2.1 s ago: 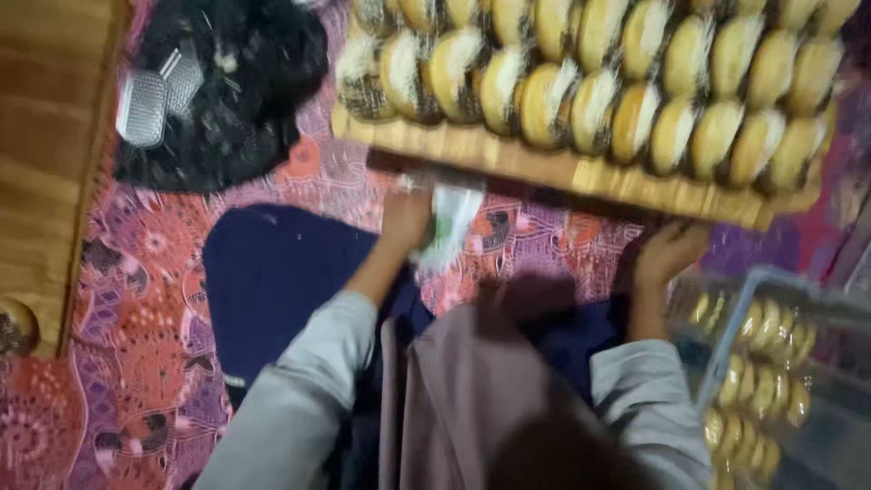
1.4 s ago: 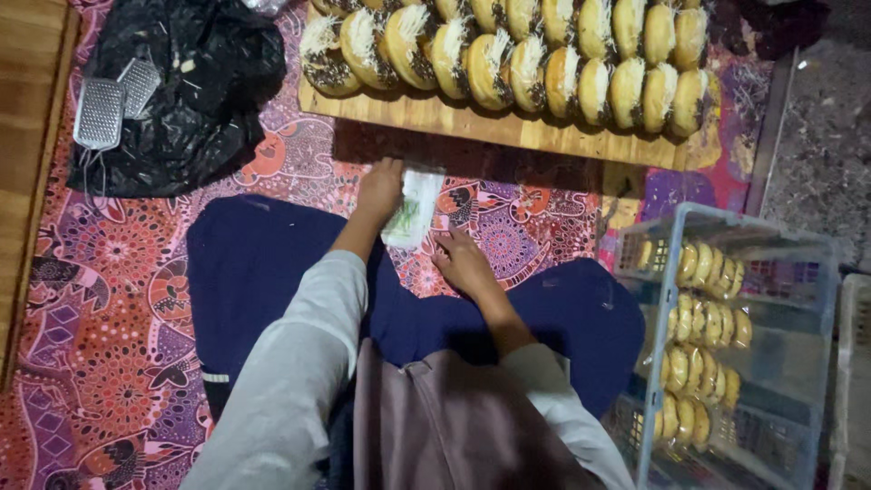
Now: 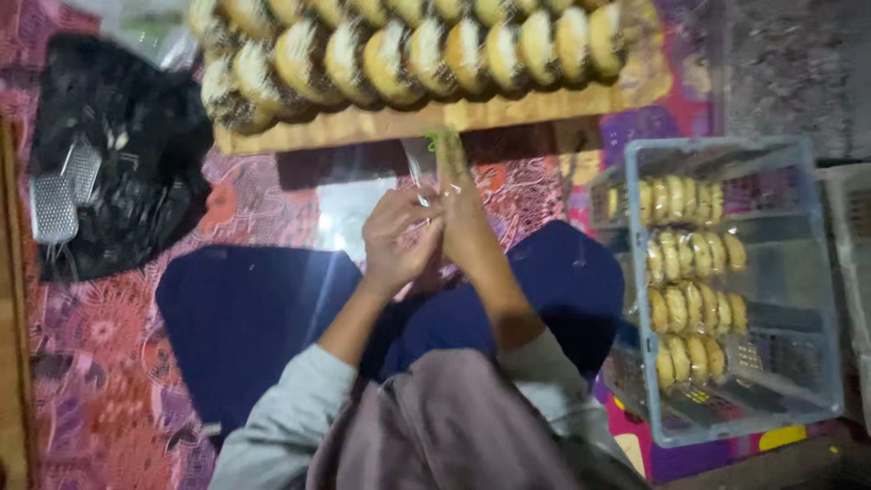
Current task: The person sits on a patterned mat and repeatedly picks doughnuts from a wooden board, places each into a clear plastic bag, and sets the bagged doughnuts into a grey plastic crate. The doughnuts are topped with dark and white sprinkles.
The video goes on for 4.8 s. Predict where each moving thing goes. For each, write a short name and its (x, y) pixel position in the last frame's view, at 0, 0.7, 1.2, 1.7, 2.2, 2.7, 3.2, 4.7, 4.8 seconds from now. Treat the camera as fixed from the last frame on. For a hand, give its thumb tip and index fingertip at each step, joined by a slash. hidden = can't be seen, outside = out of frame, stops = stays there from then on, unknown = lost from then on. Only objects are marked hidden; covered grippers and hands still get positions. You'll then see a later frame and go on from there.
doughnut with dark and white sprinkles: (608, 41) (618, 25) (628, 44) (362, 137) (248, 238) (201, 357) (191, 336) (211, 298) (249, 327)
clear plastic bag with green logo: (429, 170) (441, 82) (399, 87) (354, 131) (244, 234) (201, 345) (189, 326) (212, 295) (250, 326)
left hand: (430, 218)/(419, 194) (382, 60)/(413, 60) (347, 79)/(393, 66) (362, 149)/(390, 120) (339, 292)/(312, 254) (210, 305)/(218, 293) (186, 318)/(193, 302) (207, 334)/(211, 347) (227, 338)/(229, 353)
right hand: (428, 190)/(430, 144) (604, 22)/(643, 44) (598, 77)/(651, 47) (360, 171)/(402, 96) (303, 248)/(301, 186) (212, 323)/(211, 312) (284, 226)/(278, 204) (278, 276)/(294, 283) (288, 295)/(306, 302)

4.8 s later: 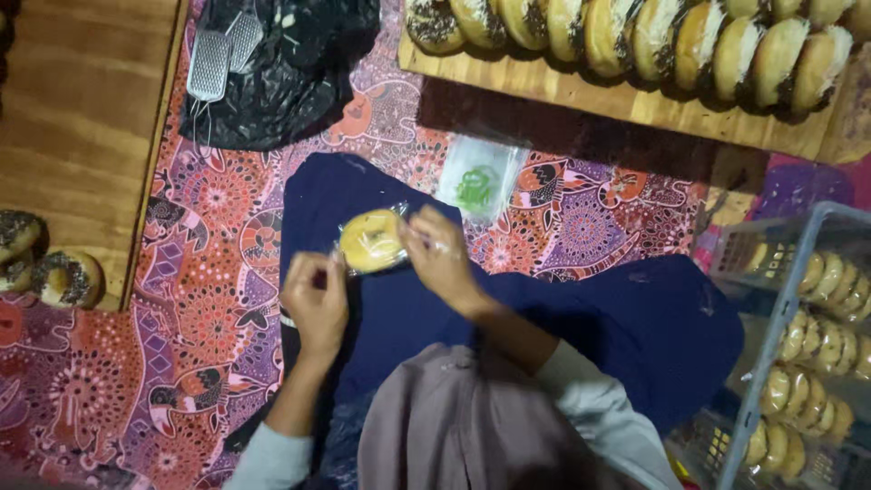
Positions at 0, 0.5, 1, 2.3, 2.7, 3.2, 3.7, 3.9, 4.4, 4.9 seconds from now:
doughnut with dark and white sprinkles: (373, 241) (555, 178) (573, 183) stops
doughnut with dark and white sprinkles: (819, 68) (819, 68) (819, 68) (851, 31) outside (751, 128) (635, 105) (620, 115) (580, 132) (481, 152)
clear plastic bag with green logo: (373, 241) (555, 178) (573, 183) stops
clear plastic bag with green logo: (480, 181) (502, 159) (508, 132) (671, 67) (673, 56) (633, 42) (630, 58) (622, 86) (563, 135) (481, 152)
left hand: (342, 243)/(339, 258) (483, 135)/(490, 103) (516, 126)/(501, 83) outside outside outside (602, 70)/(649, 45) (619, 170)/(611, 118) (551, 192)/(500, 132) (497, 250)/(466, 171)
right hand: (404, 219)/(416, 233) (581, 162)/(596, 151) (521, 125)/(523, 117) (852, 51)/(852, 62) (820, 40)/outside (710, 169)/(800, 109) (595, 152)/(692, 94) (605, 142)/(689, 91) (558, 167)/(633, 121) (476, 186)/(506, 120)

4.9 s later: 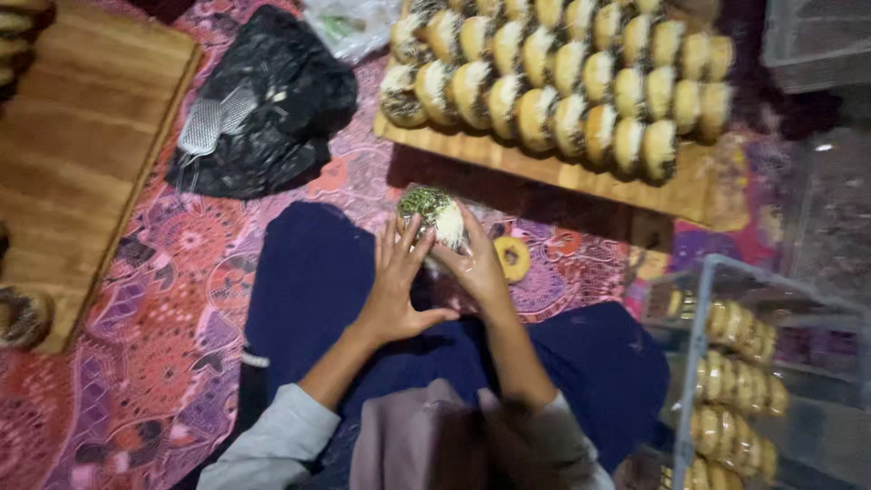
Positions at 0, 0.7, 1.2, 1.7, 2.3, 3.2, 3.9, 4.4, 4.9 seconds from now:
doughnut with dark and white sprinkles: (433, 220) (340, 304) (304, 284) (280, 283) (265, 271) (332, 288) (325, 290) (473, 260) (515, 247)
clear plastic bag with green logo: (433, 220) (336, 297) (300, 276) (270, 273) (256, 266) (331, 285) (325, 290) (474, 259) (516, 246)
left hand: (448, 300)/(422, 231) (322, 273)/(338, 269) (301, 264)/(311, 263) (285, 264)/(304, 261) (307, 255)/(317, 248) (292, 260)/(286, 239) (297, 317)/(296, 330) (435, 281)/(430, 283) (509, 256)/(493, 260)
right hand: (430, 249)/(452, 201) (414, 242)/(409, 232) (366, 254)/(362, 239) (366, 230)/(358, 220) (324, 265)/(305, 249) (356, 287)/(348, 259) (355, 296)/(364, 305) (481, 252)/(471, 247) (515, 248)/(519, 253)

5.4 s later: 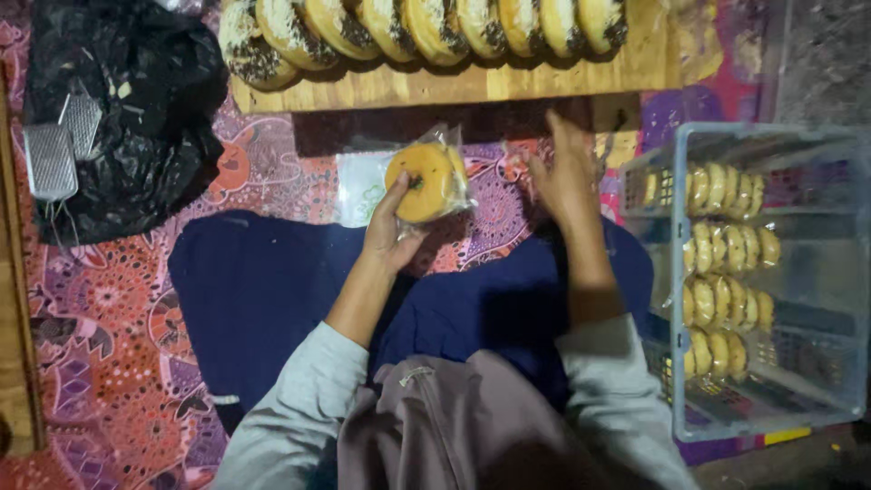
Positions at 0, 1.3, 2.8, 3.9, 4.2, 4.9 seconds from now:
doughnut with dark and white sprinkles: (444, 180) (776, 323) (756, 347) (756, 347) (756, 347) hidden
doughnut with dark and white sprinkles: (419, 182) (763, 328) (737, 350) (737, 350) (737, 350) hidden
doughnut with dark and white sprinkles: (602, 23) (602, 23) (602, 23) (602, 23) (602, 23) outside
clear plastic bag with green logo: (446, 180) (776, 323) (756, 347) (756, 347) (756, 347) hidden
clear plastic bag with green logo: (422, 182) (763, 328) (737, 350) (737, 350) (737, 350) hidden
clear plastic bag with green logo: (367, 191) (367, 191) (372, 184) (399, 181) (392, 114) (382, 95)
left hand: (403, 179)/(422, 169) (363, 242)/(350, 230) (356, 171)/(354, 169) (374, 136)/(363, 126) (314, 73)/(349, 67) (309, 69)/(364, 61)
right hand: (530, 149)/(543, 126) (752, 329)/(800, 326) (485, 182)/(492, 147) (418, 198)/(413, 184) (611, 28)/(584, 33) outside

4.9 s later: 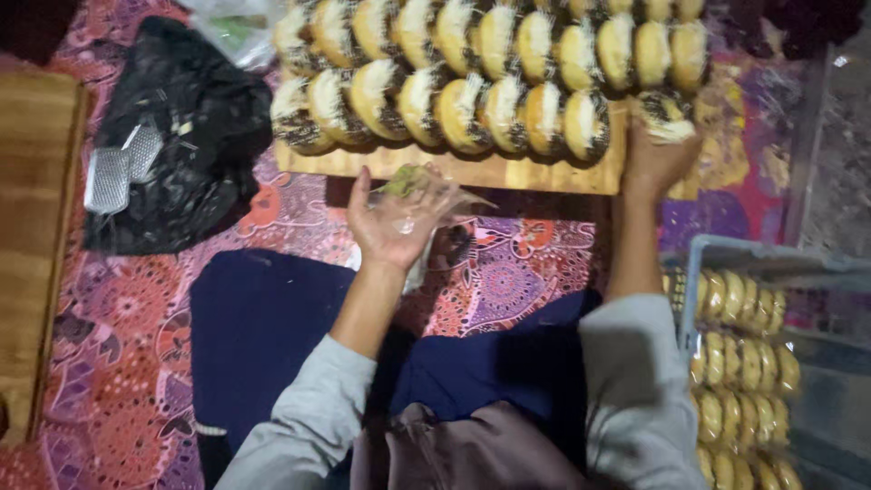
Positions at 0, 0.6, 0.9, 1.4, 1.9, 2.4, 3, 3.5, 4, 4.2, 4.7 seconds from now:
doughnut with dark and white sprinkles: (664, 117) (433, 271) (416, 253) (269, 377) (241, 413) (232, 416) (251, 381) (302, 321) (481, 260) stops
clear plastic bag with green logo: (422, 197) (422, 239) (424, 241) (289, 355) (254, 390) (239, 392) (253, 371) (304, 320) (481, 260) stops
clear plastic bag with green logo: hidden hidden (337, 305) (337, 305) (337, 305) (337, 305) (337, 305) (337, 305) (394, 262) (391, 258) (371, 284)
left hand: (360, 173)/(411, 166) (345, 221)/(394, 183) (429, 347)/(349, 301) (231, 379)/(243, 367) (216, 370)/(226, 354) (171, 420)/(183, 395) (192, 381)/(209, 381) (265, 349)/(267, 352) (379, 247)/(383, 237) (400, 259)/(398, 247) (373, 264)/(372, 252)
right hand: (629, 119)/(698, 120) (409, 300)/(459, 246) (407, 287)/(446, 234) (269, 401)/(280, 366) (217, 410)/(175, 403) (304, 388)/(291, 343) (256, 344)/(257, 352) (357, 288)/(356, 279) (471, 230)/(489, 216) (410, 241)/(431, 223) (407, 256)/(405, 246)

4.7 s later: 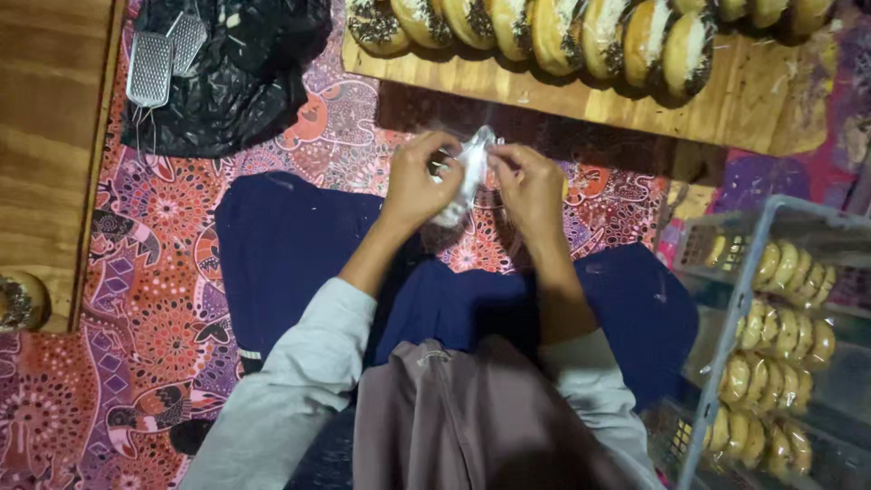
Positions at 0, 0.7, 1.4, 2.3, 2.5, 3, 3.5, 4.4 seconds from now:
doughnut with dark and white sprinkles: (687, 54) (687, 54) (687, 54) (687, 54) (737, 52) (714, 85) (501, 120) (279, 335)
clear plastic bag with green logo: (465, 174) (497, 238) (544, 216) (537, 125) (523, 104) (493, 73) (495, 101) (270, 329)
left hand: (455, 164)/(455, 150) (487, 207)/(483, 200) (494, 191)/(497, 181) (476, 83)/(502, 78) (462, 76)/(494, 75) (440, 56)/(484, 45) (505, 180)/(484, 121) (276, 272)/(282, 257)
right hand: (491, 160)/(490, 149) (509, 229)/(506, 217) (572, 199)/(561, 176) (696, 102)/(694, 97) (688, 73)/(750, 77) (665, 125)/(716, 80) (484, 156)/(543, 96) (288, 300)/(280, 285)

